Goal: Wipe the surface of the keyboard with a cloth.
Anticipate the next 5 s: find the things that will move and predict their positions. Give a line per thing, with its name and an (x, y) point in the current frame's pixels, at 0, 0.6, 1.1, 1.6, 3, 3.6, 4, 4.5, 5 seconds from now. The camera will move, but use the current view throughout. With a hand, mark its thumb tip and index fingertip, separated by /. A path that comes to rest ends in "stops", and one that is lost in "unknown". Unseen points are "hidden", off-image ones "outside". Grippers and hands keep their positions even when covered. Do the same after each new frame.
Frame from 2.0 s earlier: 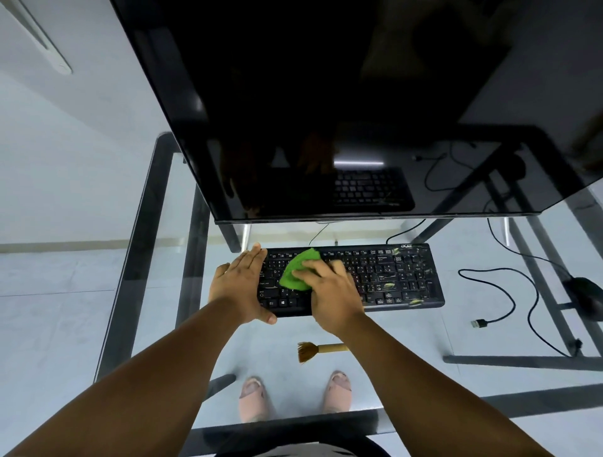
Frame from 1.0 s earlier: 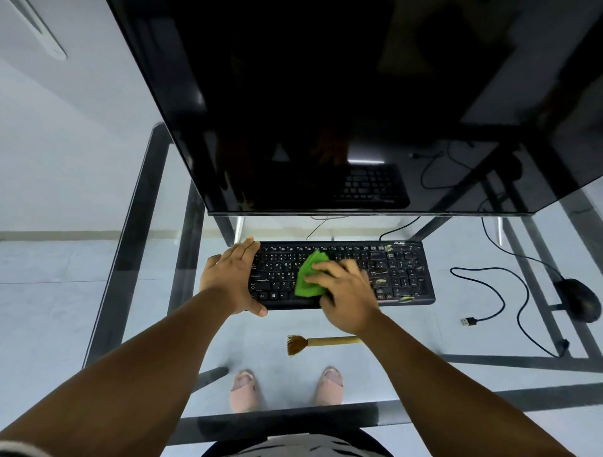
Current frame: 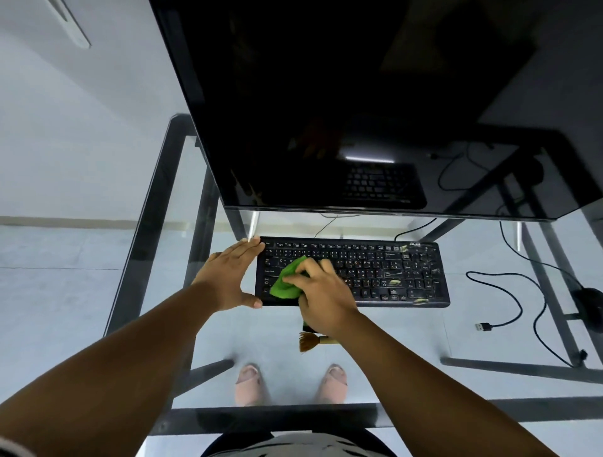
green cleaning cloth: (289, 280) (283, 276) (288, 276) (324, 280) (277, 299) (319, 300) (390, 303) (397, 305) (418, 306)
left hand: (262, 301)/(262, 238) (252, 295)/(261, 237) (247, 294)/(260, 237) (252, 288)/(260, 238) (257, 288)/(261, 239) (255, 288)/(260, 239) (262, 283)/(261, 238) (338, 311)/(334, 238) (338, 314)/(336, 240)
right hand: (305, 292)/(284, 276) (300, 287)/(278, 274) (305, 286)/(284, 276) (343, 292)/(320, 283) (296, 312)/(269, 312) (336, 317)/(310, 308) (406, 318)/(385, 312) (410, 321)/(392, 311) (425, 317)/(416, 293)

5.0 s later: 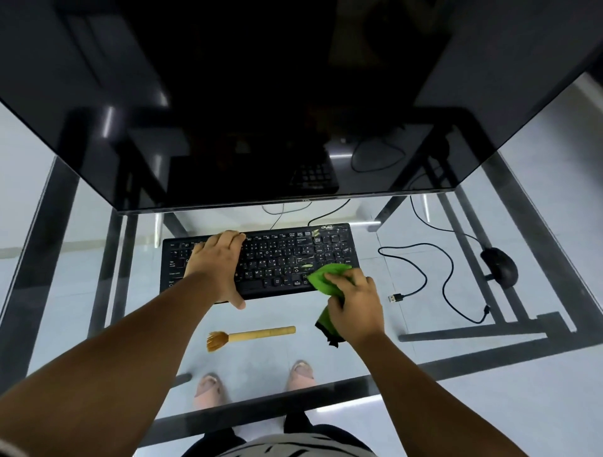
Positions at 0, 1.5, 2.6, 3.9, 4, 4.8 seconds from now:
green cleaning cloth: (330, 287) (289, 254) (272, 265) (293, 239) (325, 233) (318, 232)
left hand: (247, 307)/(243, 233) (225, 304)/(224, 227) (213, 302)/(201, 226) (218, 304)/(205, 230) (227, 302)/(209, 226) (257, 297)/(246, 224)
right hand: (337, 296)/(328, 275) (299, 273)/(282, 249) (289, 277)/(268, 269) (312, 257)/(294, 235) (338, 255)/(325, 231) (333, 252)/(316, 229)

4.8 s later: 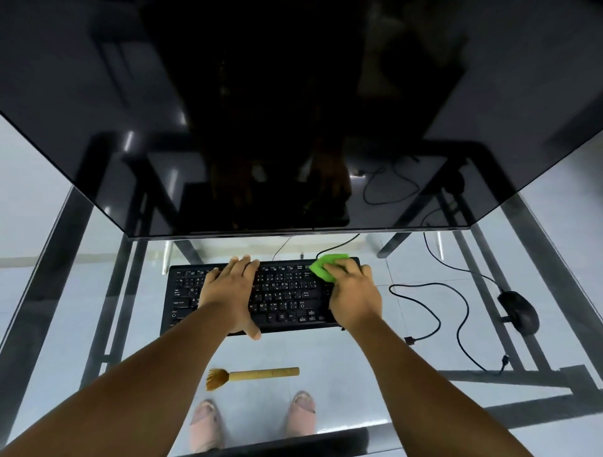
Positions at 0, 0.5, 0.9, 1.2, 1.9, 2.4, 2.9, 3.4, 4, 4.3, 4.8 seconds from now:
green cleaning cloth: (327, 267) (305, 266) (330, 277) (351, 282) (332, 276) (356, 316) (363, 318) (329, 308) (348, 278) (338, 286) (332, 287)
left hand: (261, 334)/(255, 255) (262, 332)/(252, 254) (261, 334)/(252, 254) (284, 332)/(274, 252) (287, 334)/(280, 254) (288, 334)/(281, 254) (288, 336)/(281, 255) (271, 336)/(271, 255) (270, 335)/(265, 254) stops
right hand: (342, 289)/(326, 264) (323, 285)/(301, 260) (347, 297)/(328, 276) (362, 306)/(352, 280) (352, 296)/(331, 278) (374, 340)/(355, 318) (378, 341)/(361, 320) (341, 334)/(325, 309) (361, 298)/(347, 276) (352, 307)/(336, 287) (338, 308)/(329, 285)

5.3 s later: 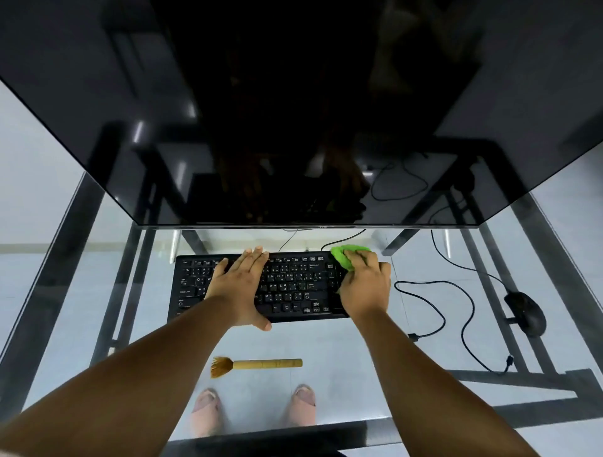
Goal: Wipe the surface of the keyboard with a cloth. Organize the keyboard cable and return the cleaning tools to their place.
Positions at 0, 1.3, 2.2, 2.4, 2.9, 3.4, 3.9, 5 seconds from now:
green cleaning cloth: (348, 256) (219, 269) (201, 263) (220, 269) (236, 276) (247, 309) (202, 360) (223, 377)
small wooden brush: (257, 364) (257, 364) (257, 364) (257, 364) (257, 364) (257, 364) hidden (278, 371)
left hand: (273, 323)/(266, 246) (190, 327)/(179, 247) (190, 323)/(168, 255) (182, 303)/(167, 265) (178, 273)/(187, 283) (242, 299)/(247, 289) (204, 342)/(210, 324) (227, 365)/(199, 346)
right hand: (352, 275)/(348, 252) (250, 281)/(218, 272) (228, 277)/(197, 264) (241, 262)/(240, 246) (250, 273)/(253, 275) (266, 308)/(268, 293) (251, 366)/(254, 348) (263, 366)/(286, 365)

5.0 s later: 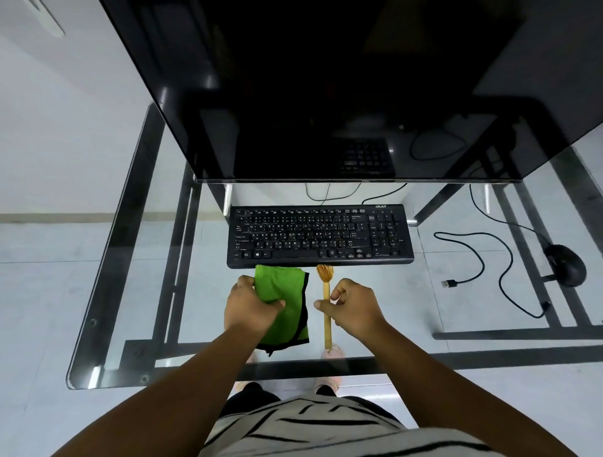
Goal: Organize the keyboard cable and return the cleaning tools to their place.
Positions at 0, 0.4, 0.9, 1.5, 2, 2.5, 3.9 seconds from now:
black keyboard: (319, 236) (318, 235) (318, 236) (320, 209) stops
black computer mouse: (565, 265) (565, 265) (565, 265) (565, 265) (565, 265) (565, 265) (490, 208)
left hand: (283, 300)/(256, 284) (243, 247)/(216, 247) (245, 239)/(245, 245) (256, 209)/(248, 216) (257, 209)/(250, 210) (325, 212)/(304, 187) (402, 222)/(382, 194)
right hand: (315, 302)/(335, 301) (372, 231)/(378, 233) (400, 235)/(398, 243) (398, 209)/(395, 213) (393, 203)/(396, 205) (424, 193)/(433, 183) (482, 212)/(499, 201)

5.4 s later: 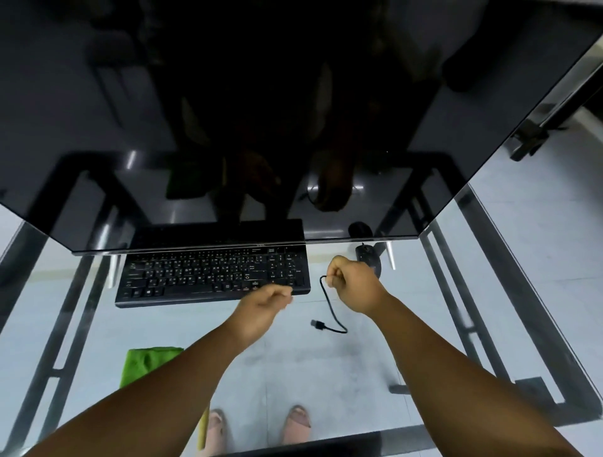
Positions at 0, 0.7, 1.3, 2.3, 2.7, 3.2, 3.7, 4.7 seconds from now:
black USB cable: (329, 297) (228, 278) (187, 270) (189, 264) (189, 268) (176, 275) (177, 270) (175, 262)
left hand: (289, 294)/(295, 291) (167, 245)/(180, 246) (208, 285)/(228, 288) (224, 269)/(251, 297) (204, 260)/(209, 289) (179, 244)/(180, 261) (194, 240)/(193, 260) (194, 240)/(195, 259)
right hand: (336, 278)/(332, 281) (271, 275)/(273, 281) (227, 258)/(221, 262) (237, 238)/(224, 244) (283, 228)/(275, 228) (266, 247)/(260, 254) (252, 242)/(243, 244) (242, 244)/(230, 254)

